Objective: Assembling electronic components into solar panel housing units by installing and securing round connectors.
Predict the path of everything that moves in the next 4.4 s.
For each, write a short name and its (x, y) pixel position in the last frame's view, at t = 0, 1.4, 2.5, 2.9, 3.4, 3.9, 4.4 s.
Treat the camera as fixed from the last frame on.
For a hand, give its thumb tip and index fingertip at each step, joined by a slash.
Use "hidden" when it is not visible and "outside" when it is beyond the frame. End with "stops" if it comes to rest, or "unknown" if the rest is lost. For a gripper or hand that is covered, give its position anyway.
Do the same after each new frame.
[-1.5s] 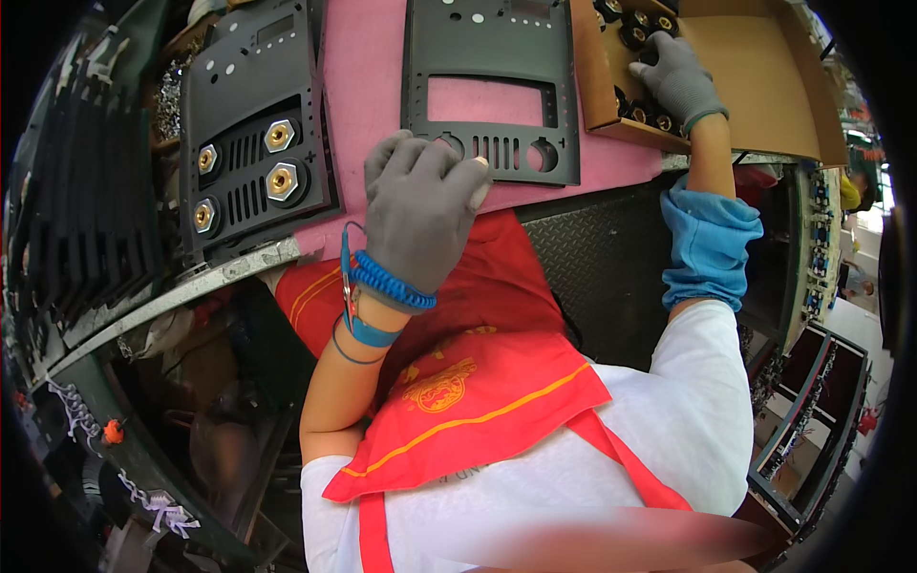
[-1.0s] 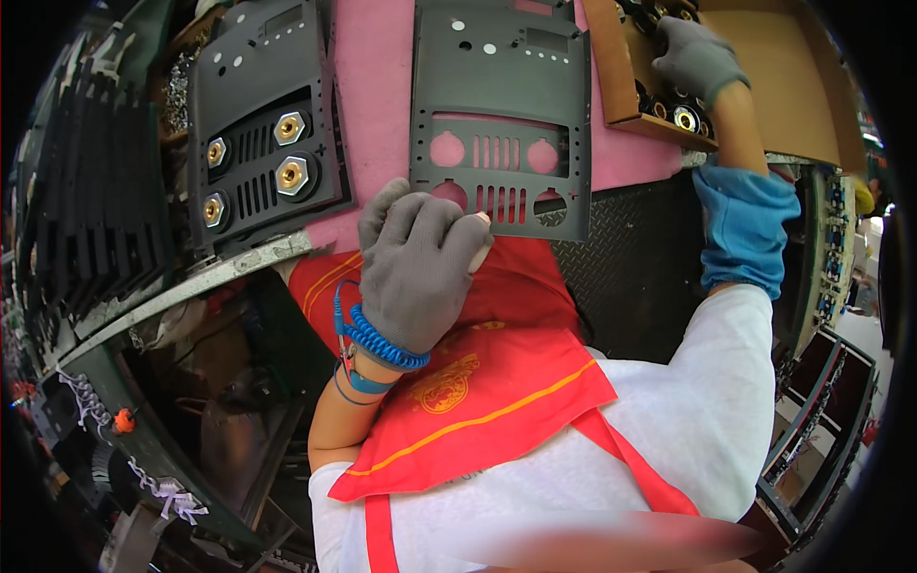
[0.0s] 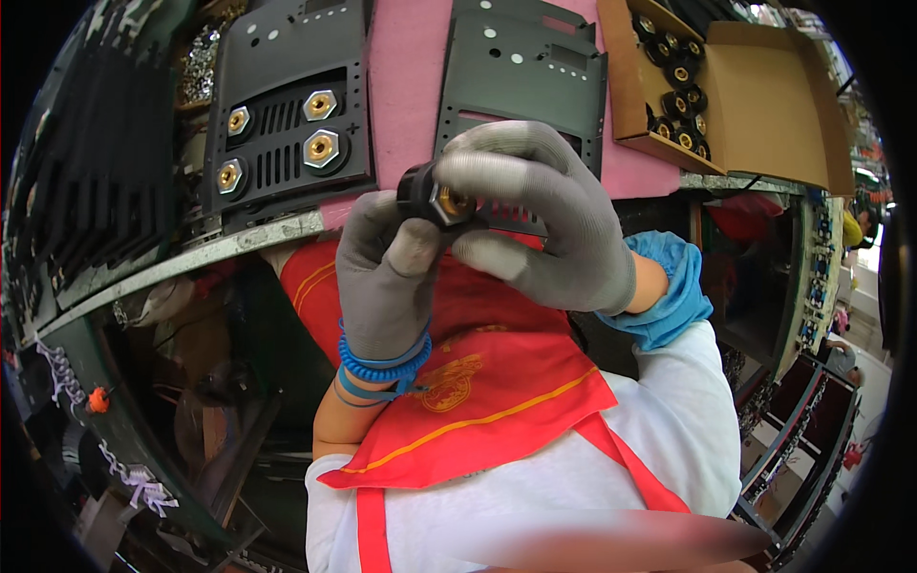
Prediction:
dark grey housing panel: (523, 100) (523, 100) (523, 100) (522, 127) (519, 135) (502, 126) (508, 126)
black and brass round connector: (433, 196) (456, 253) (469, 260) (487, 233) (496, 237) (478, 224) (495, 223)
silver hex nut with black collar: (453, 202) (472, 251) (509, 252) (518, 191) (520, 202) (479, 224) (490, 223)
left hand: (421, 230)/(415, 192) (416, 241)/(463, 237) (424, 254)/(469, 245) (444, 248)/(488, 231) (423, 221)/(502, 221) (432, 217)/(492, 206) (444, 215)/(495, 209)
right hand: (465, 245)/(444, 190) (484, 299)/(479, 257) (500, 283)/(505, 251) (526, 221)/(530, 191) (532, 236)/(530, 207) (514, 241)/(490, 218) (517, 254)/(508, 219)

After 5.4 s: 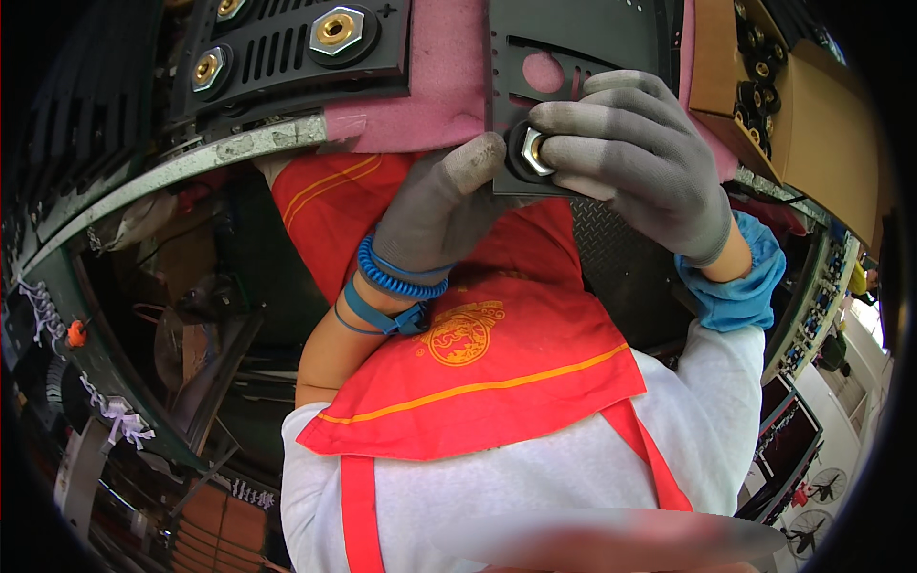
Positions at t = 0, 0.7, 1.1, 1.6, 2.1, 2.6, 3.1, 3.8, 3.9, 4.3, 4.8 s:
dark grey housing panel: (580, 46) (573, 45) (593, 44) (615, 60) (602, 53) (602, 53) (602, 53) (602, 53) (602, 53) (602, 53) (569, 47)
black and brass round connector: (537, 149) (531, 151) (536, 154) (543, 158) (545, 156) (545, 156) (545, 156) (545, 156) (545, 156) (545, 156) (478, 145)
silver hex nut with black collar: (534, 150) (528, 153) (530, 149) (541, 157) (543, 156) (543, 156) (543, 156) (543, 156) (543, 156) (543, 156) (476, 144)
black and brass round connector: hidden hidden hidden hidden (754, 40) (566, 120) (537, 159) (509, 193) (513, 199) (530, 223) (589, 176)
silver hex nut with black collar: hidden hidden hidden hidden hidden hidden (581, 165) (555, 211) (555, 215) (583, 272) (585, 73)
left hand: (470, 133)/(540, 134) (491, 142)/(525, 126) (488, 149)/(526, 135) (427, 130)/(507, 155) (460, 284)/(477, 248) (577, 201)/(550, 133) (541, 234)/(494, 161) (463, 212)/(514, 164) (472, 205)/(525, 167) (482, 229)/(532, 208) (546, 173)/(573, 148)
right hand: (569, 187)/(556, 149) (588, 198)/(587, 142) (557, 185)/(546, 156) (786, 82)/(800, 65) (762, 40)/(751, 5) (637, 138)/(553, 52) (578, 191)/(578, 139) (570, 270)/(603, 199) (552, 291)/(584, 236) (581, 295)/(624, 272) (588, 105)/(600, 78)

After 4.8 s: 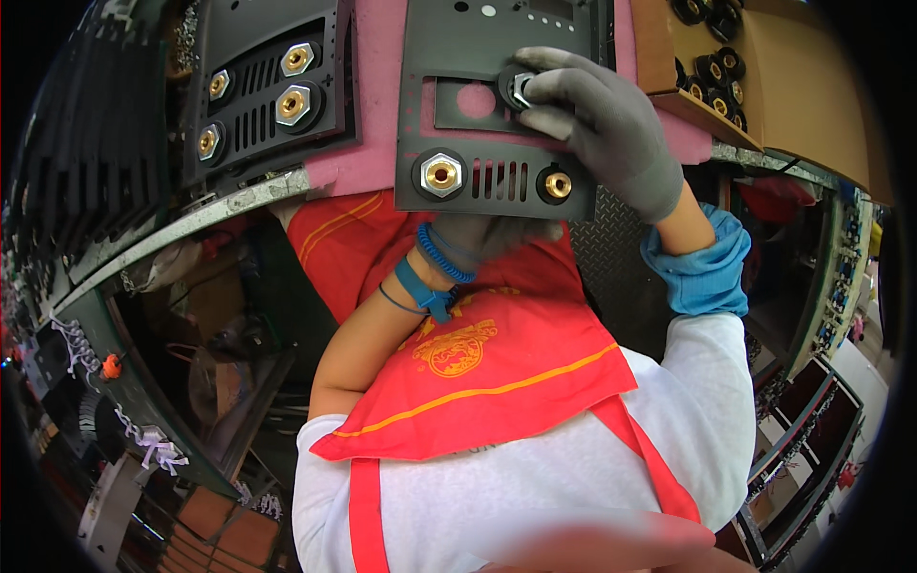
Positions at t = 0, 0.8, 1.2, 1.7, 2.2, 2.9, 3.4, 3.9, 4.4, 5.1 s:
dark grey housing panel: (499, 69) (494, 64) (501, 61) (511, 58) (512, 61) (518, 59) (509, 56) (380, 21) (248, 43) (262, 12)
dark grey housing panel: (461, 103) (461, 103) (461, 103) (461, 103) (461, 103) (461, 103) (461, 103) (461, 103) (461, 103) (527, 30)
black and brass round connector: (441, 175) (428, 155) (440, 142) (452, 141) (454, 141) (461, 142) (452, 141) (341, 104) (208, 81) (193, 86)
silver hex nut with black collar: (440, 175) (427, 155) (439, 143) (451, 142) (454, 142) (461, 143) (451, 142) (342, 105) (211, 82) (196, 87)
black and brass round connector: (556, 185) (540, 181) (550, 170) (562, 172) (568, 172) (578, 172) (571, 170) hidden hidden (278, 50)
silver hex nut with black collar: (520, 89) (541, 181) (546, 172) (554, 173) (557, 173) (566, 173) (568, 171) hidden hidden (280, 53)
left hand: (512, 189)/(538, 161) (495, 171)/(532, 154) (530, 200)/(518, 145) (542, 208)/(527, 149) (529, 189)/(522, 130) (532, 195)/(526, 136) (530, 197)/(530, 145) (344, 185)/(347, 126) (264, 154)/(236, 138) (517, 152)/(527, 130)
right hand: (530, 118)/(535, 89) (575, 216)/(556, 179) (553, 207)/(552, 166) (576, 196)/(563, 173) (573, 213)/(569, 168) (567, 204)/(560, 156) (598, 217)/(611, 181) (416, 87)/outside (266, 100)/(239, 54) (689, 28)/outside

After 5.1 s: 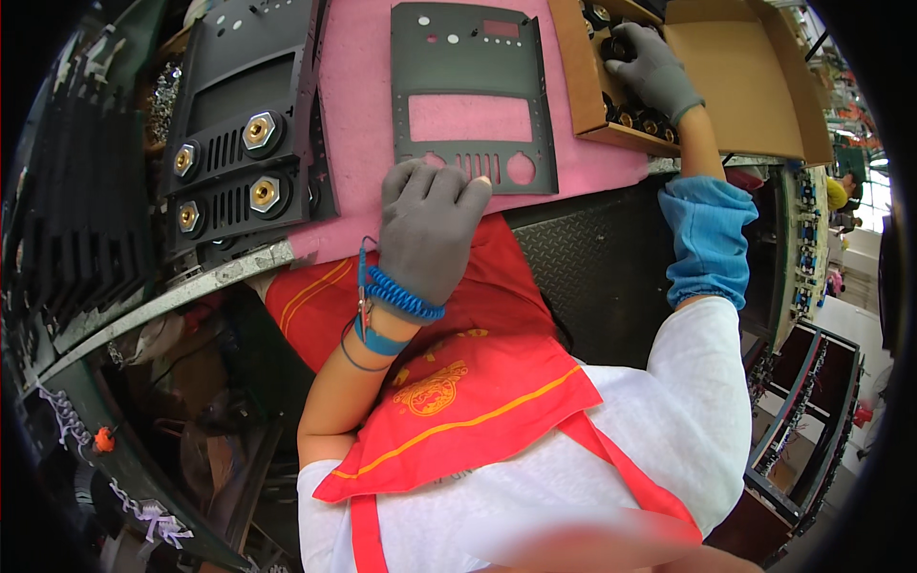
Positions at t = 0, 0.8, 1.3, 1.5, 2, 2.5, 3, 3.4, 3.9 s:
dark grey housing panel: (470, 95) (450, 119) (450, 119) (450, 119) (450, 119) (450, 119) (454, 160) (452, 160) (445, 157)
black and brass round connector: (616, 50) (417, 220) (385, 271) (384, 268) (400, 263) (425, 292) (444, 254) (453, 250) (448, 247)
silver hex nut with black collar: hidden (439, 212) (409, 249) (399, 263) (406, 243) (472, 180) (489, 233) (489, 232) (446, 247)
left hand: (472, 205)/(479, 185) (427, 271)/(395, 237) (375, 293)/(391, 252) (348, 299)/(371, 255) (380, 283)/(389, 246) (388, 301)/(409, 279) (397, 264)/(449, 244) (396, 263)/(453, 245) (395, 247)/(447, 233)
right hand: (615, 56)/(617, 23) (439, 240)/(429, 191) (432, 276)/(401, 267) (446, 212)/(423, 179) (426, 290)/(400, 243) (468, 216)/(467, 182) (499, 256)/(490, 230) (505, 258)/(491, 231) (475, 269)/(446, 240)

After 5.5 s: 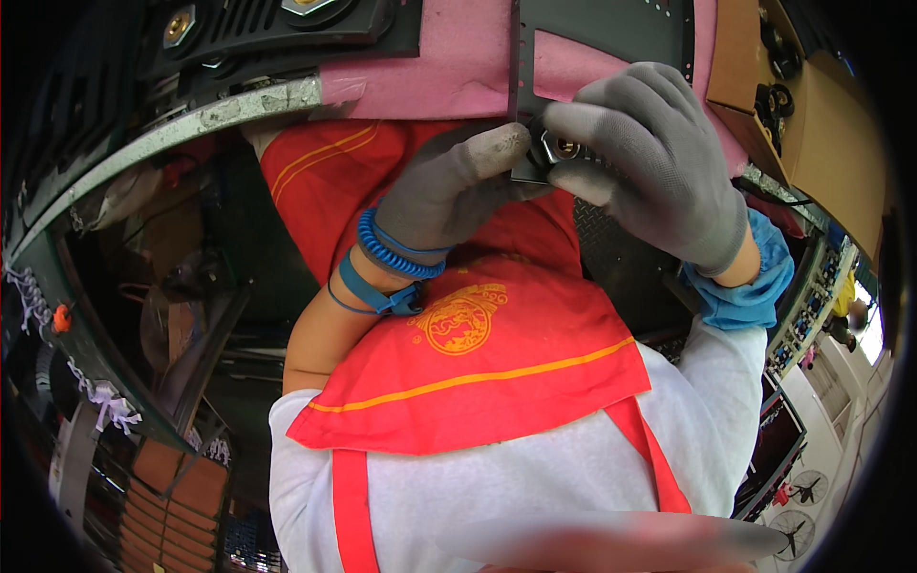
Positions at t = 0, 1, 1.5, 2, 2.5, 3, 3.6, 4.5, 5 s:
dark grey housing panel: (602, 43) (610, 39) (592, 23) (592, 23) (592, 23) (592, 23) (592, 23) (592, 23) (583, 41)
black and brass round connector: (565, 145) (537, 136) (536, 133) (536, 133) (536, 133) (536, 133) (536, 133) (536, 133) (514, 147)
silver hex nut with black collar: (559, 146) (536, 137) (534, 133) (534, 133) (534, 133) (534, 133) (534, 133) (534, 133) (512, 149)
black and brass round connector: hidden (780, 44) (784, 50) (613, 96) (560, 140) (559, 163) (624, 174) (627, 219) (601, 157)
silver hex nut with black collar: hidden hidden hidden (651, 97) (594, 145) (602, 166) (657, 182) (697, 336) (607, 48)
left hand: (490, 133)/(555, 134) (440, 117)/(507, 127) (474, 237)/(498, 224) (598, 161)/(591, 91) (499, 150)/(514, 130) (506, 152)/(549, 128) (576, 161)/(589, 152) (588, 234)/(602, 209) (562, 170)/(588, 147)
right hand: (561, 186)/(562, 122) (779, 53)/(789, 34) (790, 56)/(782, 43) (653, 159)/(618, 48) (590, 286)/(568, 326) (588, 244)/(631, 171) (620, 240)/(666, 201) (652, 318)/(702, 321) (612, 80)/(624, 56)

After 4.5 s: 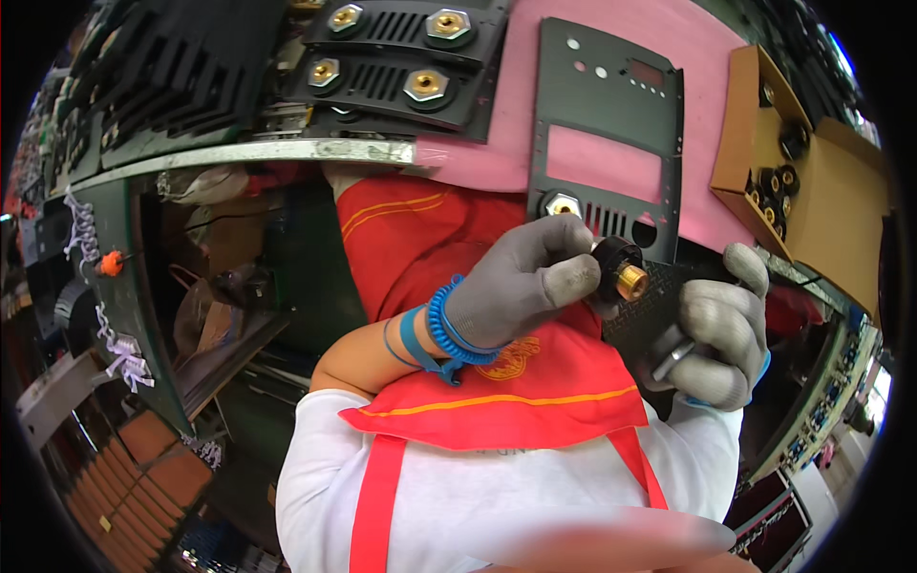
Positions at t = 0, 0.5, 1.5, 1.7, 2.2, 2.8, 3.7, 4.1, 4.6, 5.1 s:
dark grey housing panel: (608, 132) (603, 141) (619, 142) (617, 140) (618, 142) (619, 145) (636, 143) (595, 42) outside outside
black and brass round connector: (563, 208) (551, 224) (542, 200) (544, 199) (553, 199) (555, 204) (618, 178) (593, 101) (352, 44) (347, 44)
silver hex nut with black collar: (562, 208) (549, 225) (541, 201) (542, 200) (551, 200) (553, 205) (617, 181) (526, 119) (350, 46) (345, 47)
black and brass round connector: (620, 272) (619, 238) (629, 250) (634, 246) (639, 245) (646, 254) (650, 225) (651, 207) hidden hidden
silver hex nut with black collar: (669, 358) (627, 148) (630, 249) (633, 245) (638, 245) (644, 254) hidden hidden hidden hidden
left hand: (588, 278)/(605, 267) (586, 246)/(610, 230) (602, 217)/(624, 231) (597, 215)/(620, 233) (610, 238)/(620, 241) (601, 265)/(616, 230) (659, 247)/(656, 228) (539, 309)/(545, 246) (280, 33)/(309, 11) (278, 103)/(226, 120)
right hand: (635, 347)/(670, 341) (629, 174)/(639, 154) (640, 285)/(641, 251) (646, 273)/(648, 244) (630, 279)/(649, 243) (653, 277)/(677, 255) (619, 278)/(648, 181) (626, 218)/(621, 107) (418, 109)/(386, 33) (397, 75)/(407, 28)

